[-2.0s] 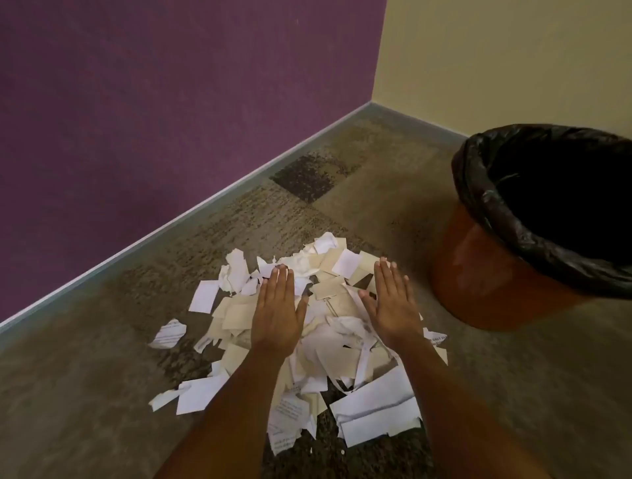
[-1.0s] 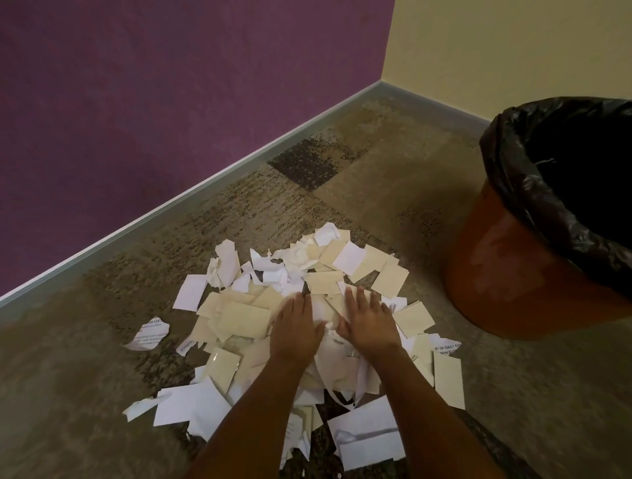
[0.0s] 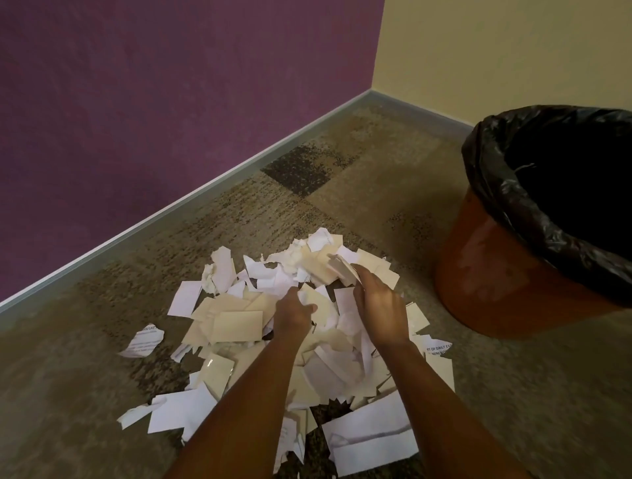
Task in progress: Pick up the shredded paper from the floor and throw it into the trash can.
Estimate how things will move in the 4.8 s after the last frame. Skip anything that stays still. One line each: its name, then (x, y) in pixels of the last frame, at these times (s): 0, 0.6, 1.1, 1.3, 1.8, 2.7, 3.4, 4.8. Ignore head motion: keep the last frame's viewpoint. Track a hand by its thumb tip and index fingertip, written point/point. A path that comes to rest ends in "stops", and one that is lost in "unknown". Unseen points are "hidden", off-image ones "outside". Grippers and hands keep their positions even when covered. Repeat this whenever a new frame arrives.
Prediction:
bunch of paper scraps with a long white strip: (345, 272) (526, 79) (617, 161) (580, 188) (583, 210) hidden hidden hidden
bunch of cream and white paper scraps: (317, 305) (333, 225) (475, 132) (562, 144) (559, 217) hidden hidden hidden
bunch of pale paper scraps: hidden hidden hidden hidden hidden (382, 331) (361, 313) (421, 236)
bunch of cream and white paper scraps: hidden hidden hidden hidden hidden (327, 337) (331, 331) (334, 304)
left hand: (315, 305)/(298, 289) (330, 221)/(310, 214) (479, 128)/(450, 126) (547, 144)/(543, 135) (573, 175)/(538, 168) (331, 274)/(321, 265) (331, 349)/(310, 321) (330, 282)/(307, 272)
right hand: (361, 284)/(353, 266) (559, 86)/(545, 85) outside (610, 190)/(604, 186) (602, 192)/(601, 193) (387, 253)/(393, 245) (353, 345)/(359, 305) (438, 242)/(423, 228)

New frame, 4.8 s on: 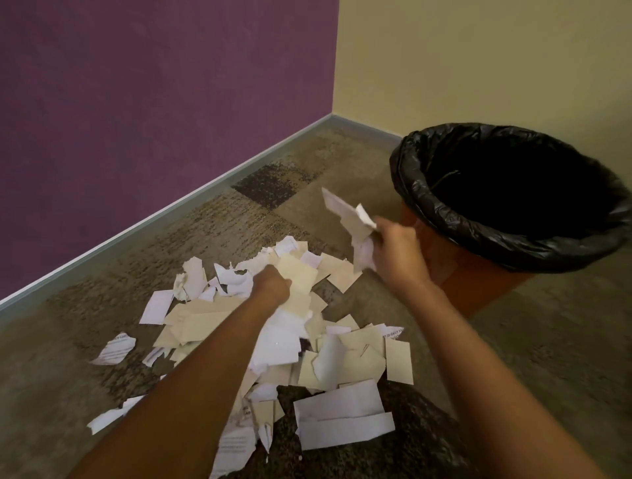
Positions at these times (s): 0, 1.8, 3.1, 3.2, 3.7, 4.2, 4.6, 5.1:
bunch of beige cards and white scraps: hidden hidden (331, 350) (333, 351) (349, 338) (357, 290) stops
left hand: (290, 278)/(271, 272) (443, 161)/(438, 157) (282, 383)/(268, 332) (289, 378)/(277, 333) (330, 348)/(316, 294) (339, 368)/(326, 303) (344, 333)/(309, 289) (331, 341)/(312, 316)
right hand: (374, 233)/(364, 224) (510, 176)/(507, 182) (319, 375)/(339, 314) (324, 370)/(346, 311) (341, 340)/(352, 312) (363, 279)/(366, 276) (360, 276)/(365, 268) (361, 274)/(366, 267)

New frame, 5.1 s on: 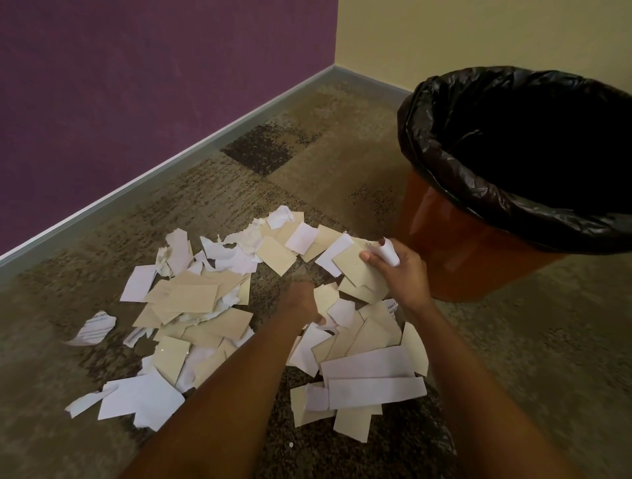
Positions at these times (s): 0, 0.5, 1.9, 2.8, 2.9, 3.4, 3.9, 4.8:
bunch of beige cards and white scraps: (357, 264) (341, 232) (526, 165) hidden hidden hidden hidden hidden
small bunch of beige paper pieces: (324, 298) (327, 296) (510, 161) hidden hidden hidden hidden hidden
paper bunch with large folded white sheet: (372, 377) (372, 377) (372, 377) (372, 377) (350, 379) (355, 329) (353, 316) (316, 306)
left hand: (327, 321)/(307, 293) (322, 307)/(313, 276) (524, 137)/(499, 135) (280, 271)/(277, 263) (258, 290)/(252, 283) (237, 319)/(226, 307) (209, 288)/(170, 289) unknown
right hand: (362, 251)/(368, 242) (349, 216)/(357, 208) (530, 149)/(553, 123) (334, 319)/(333, 301) (328, 404)/(318, 365) (312, 363)/(308, 341) (381, 310)/(423, 318) (316, 316)/(344, 295)

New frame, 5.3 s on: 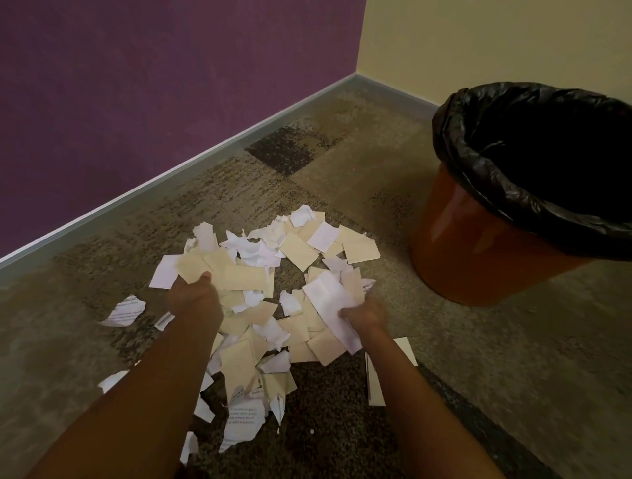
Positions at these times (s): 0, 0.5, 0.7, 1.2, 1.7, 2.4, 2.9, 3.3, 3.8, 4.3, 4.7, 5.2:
paper bunch with large folded white sheet: (333, 306) (312, 306) (311, 305) (344, 261) (522, 79) (545, 172) hidden hidden hidden hidden hidden hidden
stack of beige paper pieces: hidden (211, 267) (210, 267) (225, 253) (324, 157) (549, 125) hidden hidden hidden hidden hidden hidden
few beige paper cards: hidden hidden hidden (388, 359) (388, 359) (388, 359) (388, 359) (388, 359) (381, 350) (315, 335) (298, 339) (323, 310)
right hand: (339, 312)/(357, 307) (310, 317)/(351, 304) (312, 314)/(342, 310) (358, 261)/(369, 254) (532, 92)/(562, 81) (550, 182)/(583, 169) (556, 150)/(554, 155) (477, 171)/(471, 151) (374, 348)/(403, 338) (284, 332)/(340, 296) (280, 345)/(312, 320) (315, 303)/(328, 288)

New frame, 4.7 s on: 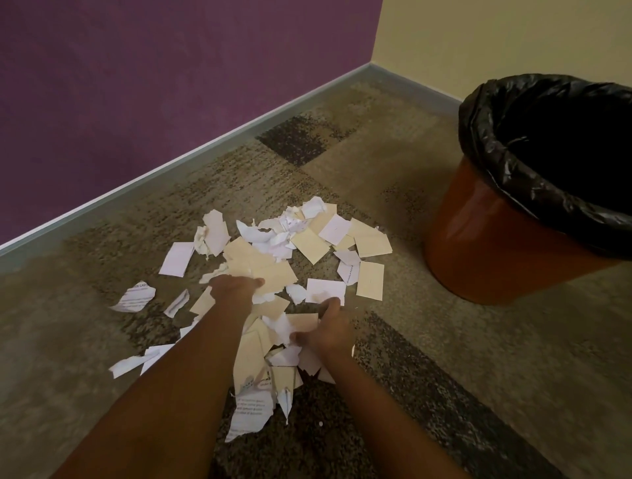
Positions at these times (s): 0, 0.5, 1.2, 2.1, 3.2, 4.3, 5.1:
few beige paper cards: (308, 331) (335, 303) (624, 94) hidden hidden hidden hidden
bunch of beige cards with white scraps: (257, 267) (254, 263) (351, 176) (516, 148) hidden hidden hidden
bunch of crumpled white scraps: (272, 235) (272, 235) hidden hidden (282, 222) (273, 220) (265, 214)
bunch of beige and white paper pieces: (331, 224) (331, 224) (331, 224) (331, 224) (331, 224) (315, 213) (314, 209)
left hand: (265, 276)/(231, 286) (256, 274)/(240, 274) (350, 190)/(334, 181) (540, 106)/(507, 111) (291, 231)/(266, 212) (259, 218)/(258, 209) (253, 216)/(245, 204)
right hand: (290, 336)/(322, 312) (328, 295)/(341, 281) (597, 86)/(631, 78) (579, 151)/(583, 143) (328, 242)/(346, 211) (314, 236)/(310, 211) (316, 215)/(315, 201)

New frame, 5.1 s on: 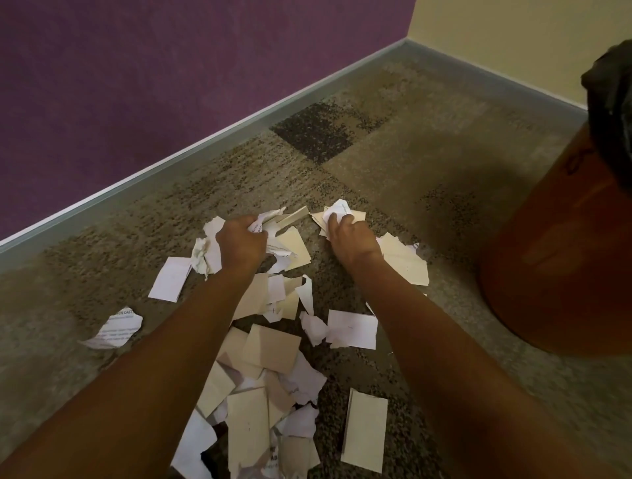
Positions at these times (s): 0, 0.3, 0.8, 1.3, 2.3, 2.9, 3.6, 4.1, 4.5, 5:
bunch of crumpled white scraps: (276, 229) (280, 229) (306, 210) (424, 129) outside hidden hidden hidden hidden hidden
bunch of beige and white paper pieces: (338, 218) (333, 211) (385, 169) outside outside hidden hidden hidden hidden hidden
few cream paper cards: hidden hidden hidden (417, 309) (417, 309) (417, 309) (372, 279) (359, 300) (384, 288) (356, 329)
small bunch of paper scraps: (281, 296) (281, 296) (281, 296) (281, 296) (281, 296) (281, 296) (281, 296) (295, 288) (271, 267) (278, 252)
left hand: (262, 229)/(252, 213) (266, 230)/(259, 213) (289, 213)/(283, 192) (400, 138)/(392, 104) outside (394, 178)/(403, 170) (325, 305)/(290, 266) (304, 287)/(281, 266) (267, 280)/(260, 275) (272, 263)/(265, 256)
right hand: (340, 226)/(339, 208) (348, 216)/(342, 207) (424, 171)/(416, 164) outside outside outside (360, 275)/(401, 254) (351, 294)/(390, 266) (381, 283)/(383, 274) (357, 332)/(384, 299)

